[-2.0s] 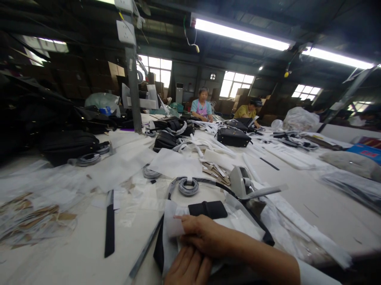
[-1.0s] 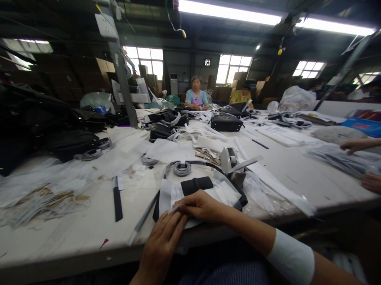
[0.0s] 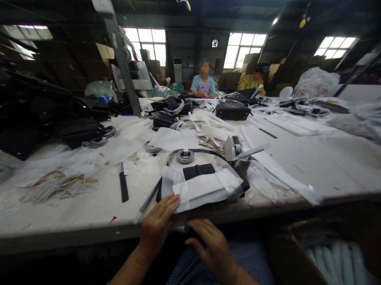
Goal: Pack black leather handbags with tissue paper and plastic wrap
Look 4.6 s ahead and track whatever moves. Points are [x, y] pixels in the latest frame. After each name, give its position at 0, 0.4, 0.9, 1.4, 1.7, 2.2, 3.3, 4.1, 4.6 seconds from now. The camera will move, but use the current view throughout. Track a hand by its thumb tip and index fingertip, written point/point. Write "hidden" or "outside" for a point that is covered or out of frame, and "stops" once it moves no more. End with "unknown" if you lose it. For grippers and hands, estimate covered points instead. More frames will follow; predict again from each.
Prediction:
translucent white wrapping strip: [180, 220] [178, 237] [177, 252] [187, 247] [188, 241] [175, 200] hidden [183, 241] [177, 199]
left hand: [175, 211]/[181, 202] [176, 212]/[181, 200] [172, 213]/[182, 202] [172, 213]/[182, 202] [172, 213]/[182, 201] [170, 214]/[179, 203] [172, 216]/[178, 201] [168, 211]/[180, 202] [166, 215]/[176, 206]
right hand: [188, 240]/[186, 226] [182, 241]/[187, 226] [178, 246]/[178, 251] [189, 247]/[186, 226] [193, 236]/[182, 234] [187, 198]/[175, 198] unknown

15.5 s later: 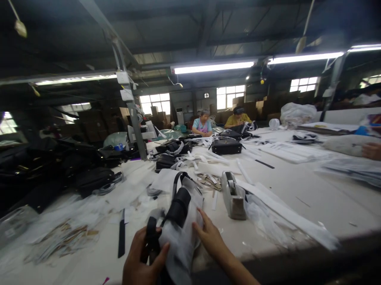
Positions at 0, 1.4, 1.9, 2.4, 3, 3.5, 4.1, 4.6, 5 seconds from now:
paper hang tag with string: hidden hidden hidden [66, 264] [134, 196] [194, 239] [223, 258] [226, 263] [228, 268]
left hand: [168, 244]/[159, 233] [141, 241]/[147, 234] [99, 237]/[96, 236] [72, 199]/[72, 198] [111, 168]/[115, 162] [153, 170]/[156, 165] [192, 210]/[189, 209] [186, 243]/[190, 248] [166, 214]/[168, 224]

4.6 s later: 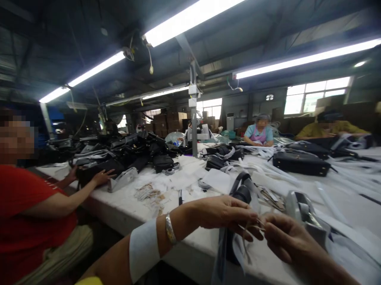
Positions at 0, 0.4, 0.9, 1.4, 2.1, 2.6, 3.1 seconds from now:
paper hang tag with string: [296, 257] [299, 261] [281, 238] [261, 228] [244, 225] [237, 199] [234, 202]
left hand: [259, 215]/[256, 226] [234, 194]/[233, 203] [225, 201]/[223, 208] [230, 202]/[227, 210] [203, 194]/[204, 194] [218, 201]/[218, 191] [223, 203]/[221, 191]
right hand: [259, 220]/[257, 234] [259, 210]/[255, 218] [238, 202]/[239, 208] [225, 199]/[228, 205] [236, 216]/[231, 200] [240, 217]/[235, 197] [232, 201]/[232, 197]

